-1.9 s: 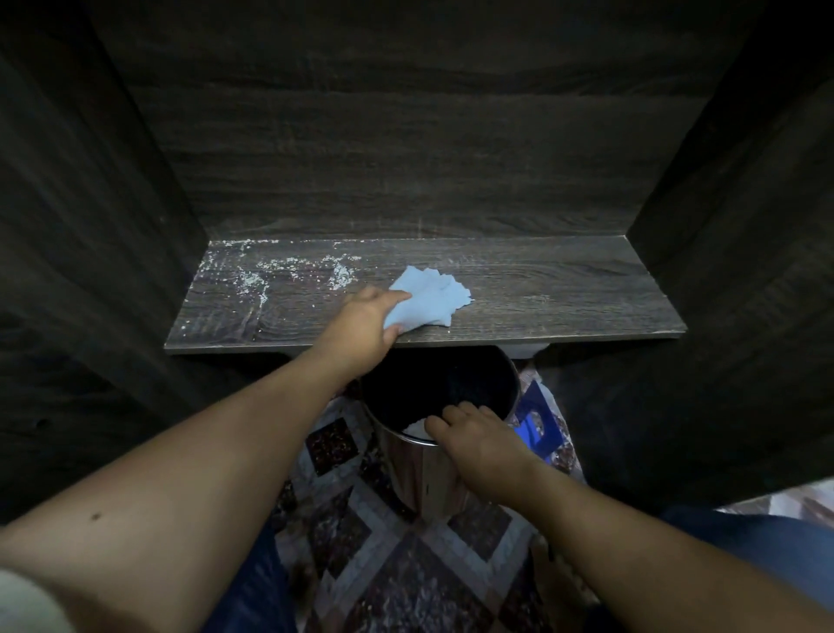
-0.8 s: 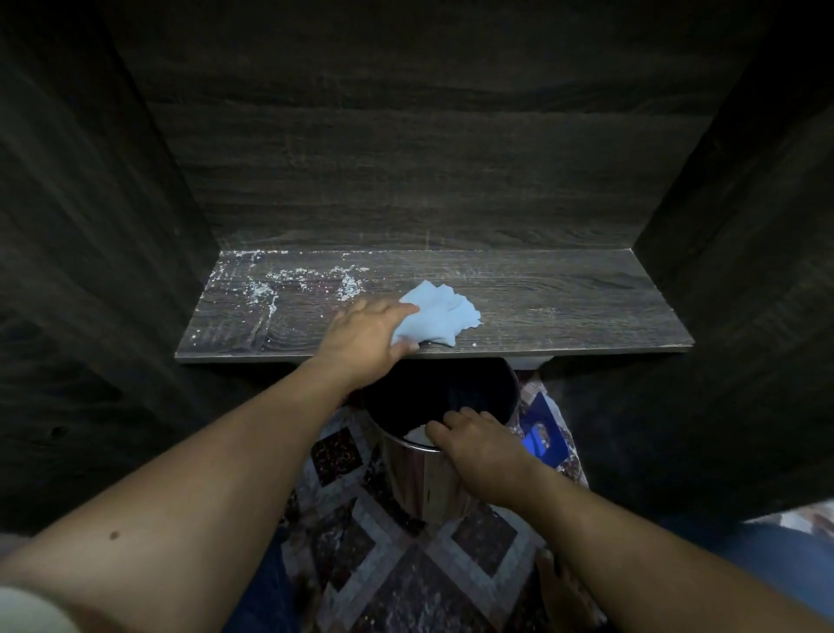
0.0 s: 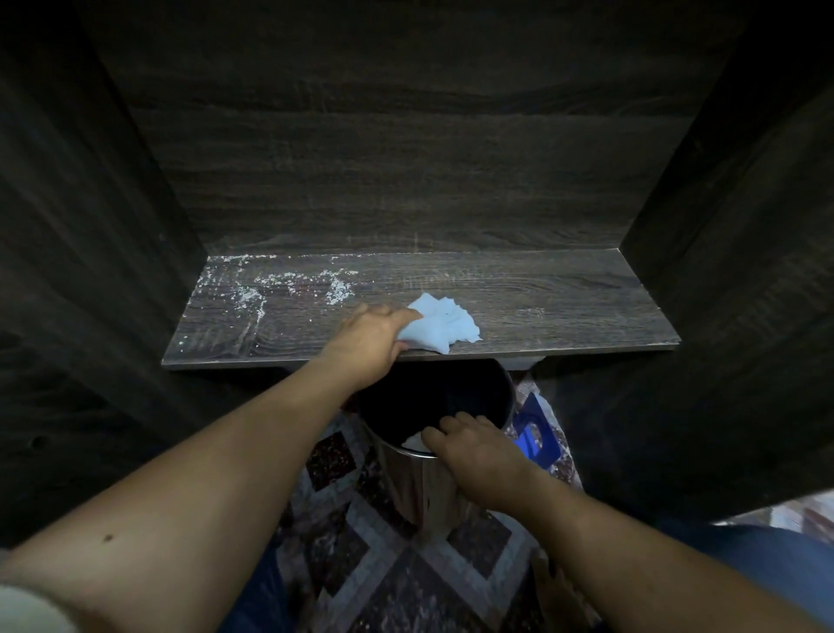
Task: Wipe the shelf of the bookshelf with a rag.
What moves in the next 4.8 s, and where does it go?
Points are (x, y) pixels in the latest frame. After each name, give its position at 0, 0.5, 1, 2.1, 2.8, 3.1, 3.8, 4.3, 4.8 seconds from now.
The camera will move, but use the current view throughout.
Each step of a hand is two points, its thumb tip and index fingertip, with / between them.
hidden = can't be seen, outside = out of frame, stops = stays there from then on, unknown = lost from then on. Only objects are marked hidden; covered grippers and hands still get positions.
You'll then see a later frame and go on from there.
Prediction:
light blue rag: (438, 322) (429, 251) (448, 247) (463, 328) (428, 304) (454, 354) (444, 311) (431, 358) (353, 275)
shiny metal trash can: (434, 441) (446, 434) (468, 417) (447, 449) (441, 450) (443, 455) (442, 456) (442, 455) (405, 438)
left hand: (405, 343)/(415, 312) (395, 268)/(403, 246) (409, 261)/(414, 253) (415, 343)/(444, 329) (384, 331)/(400, 298) (412, 363)/(434, 341) (396, 335)/(409, 299) (385, 359)/(409, 333) (299, 305)/(312, 276)
right hand: (451, 445)/(426, 423) (464, 433)/(441, 413) (490, 439)/(469, 412) (475, 457)/(445, 432) (464, 454)/(440, 436) (468, 455)/(440, 436) (466, 451)/(435, 431) (461, 446)/(432, 427) (421, 427)/(401, 412)

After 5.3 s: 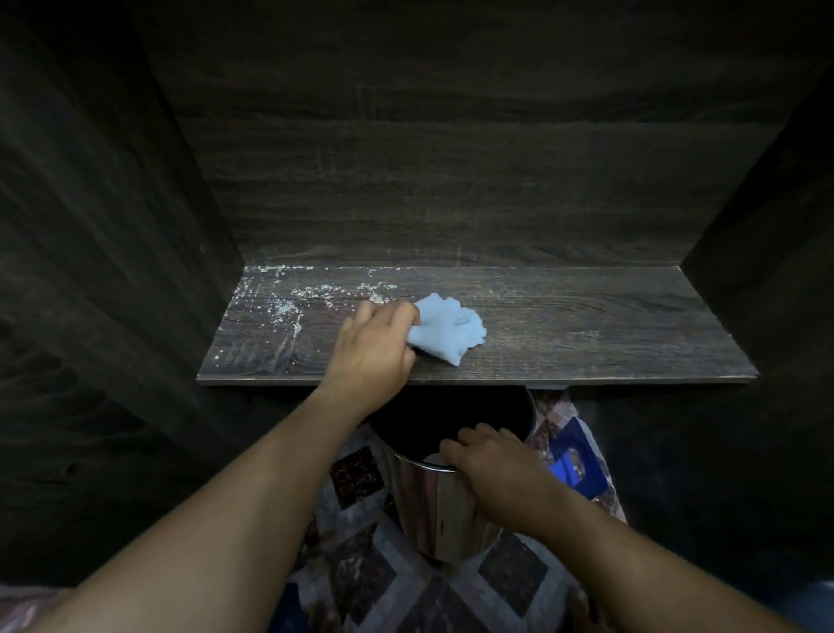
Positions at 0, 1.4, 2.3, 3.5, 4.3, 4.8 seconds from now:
light blue rag: (446, 328) (365, 309) (412, 298) (476, 374) (475, 323) (485, 368)
shiny metal trash can: (450, 467) (455, 462) (471, 467) (475, 477) (493, 473) (476, 479)
left hand: (404, 347)/(411, 323) (355, 332)/(340, 312) (405, 314)/(390, 297) (468, 382)/(465, 365) (457, 337)/(464, 319) (466, 370)/(471, 365)
right hand: (466, 458)/(440, 439) (470, 455)/(445, 438) (484, 461)/(459, 441) (495, 474)/(468, 454) (511, 473)/(485, 453) (497, 476)/(468, 457)

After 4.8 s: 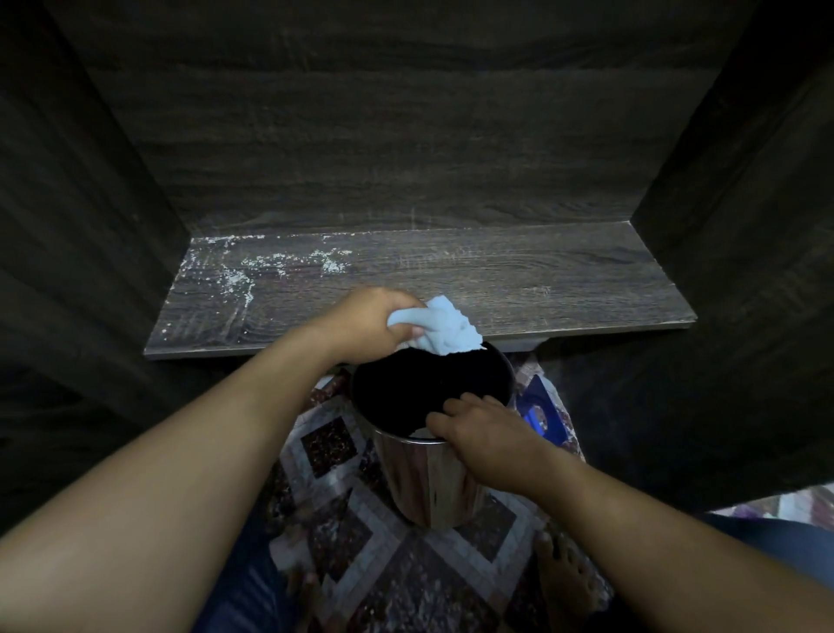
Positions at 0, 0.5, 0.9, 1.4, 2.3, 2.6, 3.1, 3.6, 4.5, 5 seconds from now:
light blue rag: (438, 326) (365, 257) (375, 279) (463, 265) (462, 315) (448, 306) (446, 311) (456, 228) (466, 328) (345, 224)
shiny metal trash can: (434, 433) (438, 428) (441, 428) (452, 430) (452, 433) (447, 433) (459, 429) (463, 424) (459, 437) (414, 432)
left hand: (419, 328)/(425, 324) (351, 269)/(345, 254) (380, 285)/(356, 284) (452, 269)/(433, 269) (428, 314)/(452, 302) (416, 308)/(432, 302) (424, 323)/(428, 306) (428, 244)/(437, 223) (426, 335)/(450, 325) (316, 243)/(324, 217)
right hand: (453, 428)/(426, 413) (454, 431)/(436, 417) (457, 430)/(436, 416) (469, 430)/(440, 408) (467, 428)/(439, 407) (463, 428)/(434, 408) (475, 423)/(448, 404) (480, 419)/(452, 397) (478, 433)/(446, 411) (435, 422)/(407, 404)

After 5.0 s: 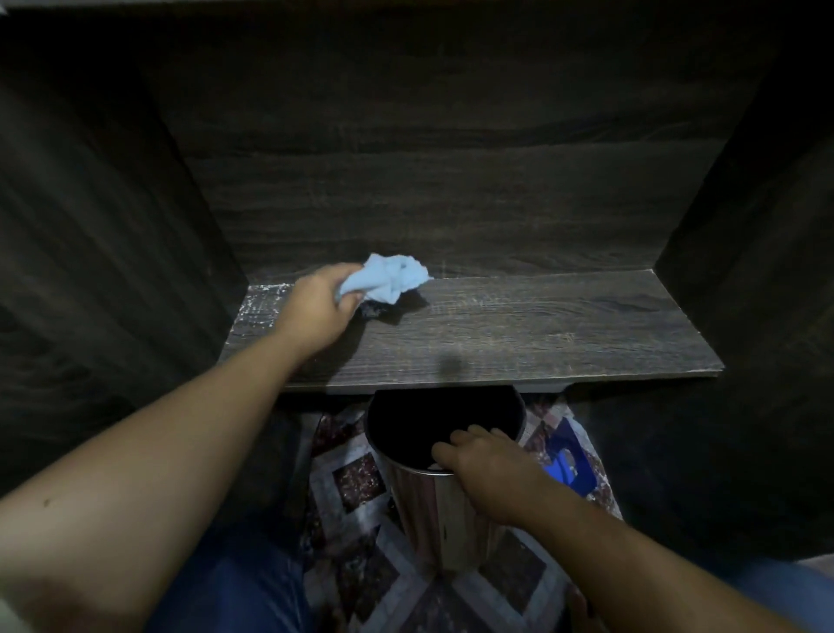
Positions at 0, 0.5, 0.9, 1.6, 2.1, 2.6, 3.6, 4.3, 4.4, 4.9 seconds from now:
light blue rag: (384, 278) (388, 273) (398, 291) (447, 340) (468, 390) (436, 325) (463, 336) (469, 377) (472, 367) (445, 268)
shiny metal trash can: (443, 471) (454, 460) (447, 458) (452, 469) (454, 487) (466, 470) (460, 479) (468, 478) (469, 474) (476, 451)
left hand: (358, 294)/(366, 272) (352, 284)/(363, 270) (369, 309)/(385, 282) (417, 355)/(439, 334) (422, 391)/(462, 383) (400, 339)/(418, 314) (442, 350)/(442, 319) (453, 383)/(454, 360) (453, 372)/(453, 352) (421, 292)/(425, 274)
right hand: (464, 462)/(437, 443) (458, 453)/(436, 431) (453, 461)/(436, 437) (467, 461)/(438, 443) (472, 479)/(442, 457) (481, 462)/(454, 441) (479, 475)/(448, 454) (486, 471)/(456, 450) (486, 468)/(457, 448) (485, 450)/(467, 430)

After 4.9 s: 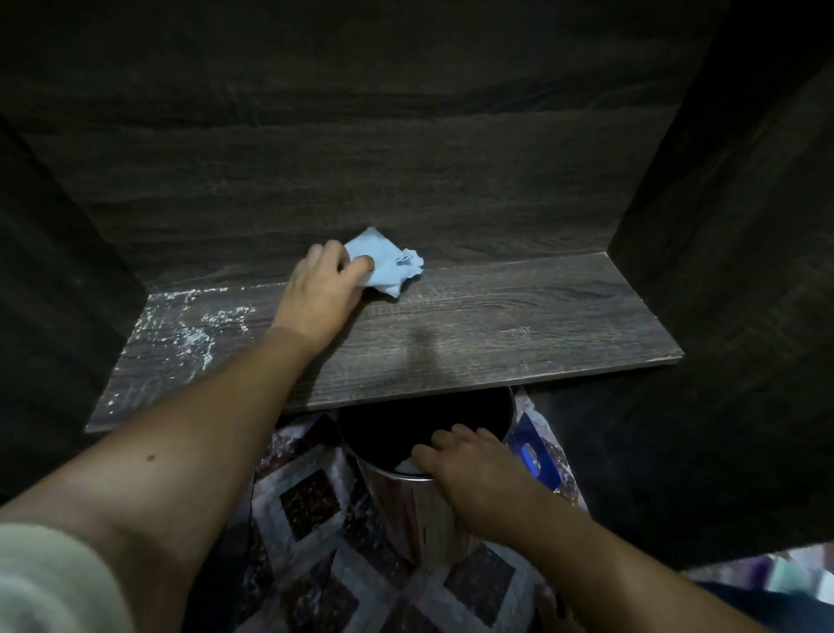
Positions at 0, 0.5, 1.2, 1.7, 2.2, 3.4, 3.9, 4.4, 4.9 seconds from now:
light blue rag: (383, 262) (392, 289) (423, 392) (249, 325) (213, 320) (270, 336) (369, 304) (295, 319) (357, 293)
shiny metal trash can: (427, 472) (431, 479) (427, 509) (369, 518) (348, 511) (382, 505) (397, 507) (397, 503) (411, 500)
left hand: (358, 292)/(359, 271) (359, 311)/(375, 276) (368, 407)/(403, 383) (219, 377)/(219, 333) (190, 370)/(176, 321) (229, 367)/(232, 334) (340, 336)/(343, 310) (291, 352)/(273, 329) (343, 316)/(338, 301)
right hand: (437, 470)/(417, 448) (441, 477)/(417, 455) (445, 500)/(411, 480) (395, 496)/(348, 473) (365, 495)/(331, 475) (398, 501)/(370, 481) (415, 499)/(382, 476) (413, 498)/(379, 472) (427, 498)/(394, 470)

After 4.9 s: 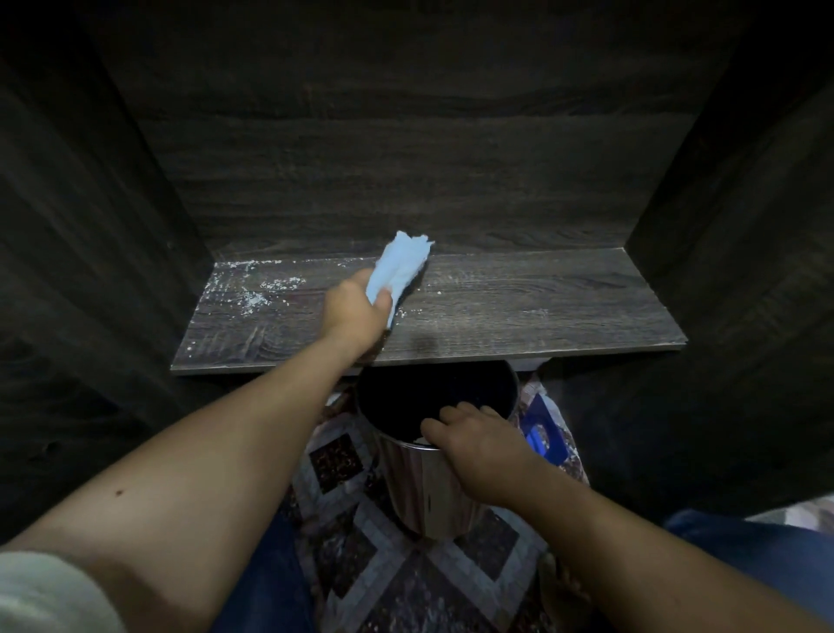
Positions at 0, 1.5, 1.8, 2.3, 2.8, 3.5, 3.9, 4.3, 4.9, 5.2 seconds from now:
light blue rag: (397, 269) (435, 366) (416, 303) (445, 364) (428, 343) (430, 343) (393, 290) (248, 252) (226, 289) (230, 291)
shiny metal trash can: (437, 445) (442, 460) (439, 456) (444, 458) (440, 457) (445, 449) (435, 443) (416, 441) (383, 437) (386, 432)
left hand: (385, 288)/(380, 275) (393, 365)/(425, 358) (377, 318)/(400, 291) (401, 362)/(440, 352) (399, 354)/(410, 321) (402, 346)/(410, 325) (364, 298)/(367, 283) (240, 295)/(222, 277) (230, 328)/(210, 307) (235, 313)/(206, 305)
right hand: (451, 445)/(423, 420) (458, 458)/(429, 433) (457, 452)/(427, 428) (460, 452)/(429, 426) (459, 450)/(426, 425) (464, 443)/(431, 417) (450, 434)/(418, 410) (428, 431)/(401, 411) (393, 431)/(370, 414) (400, 433)/(377, 416)

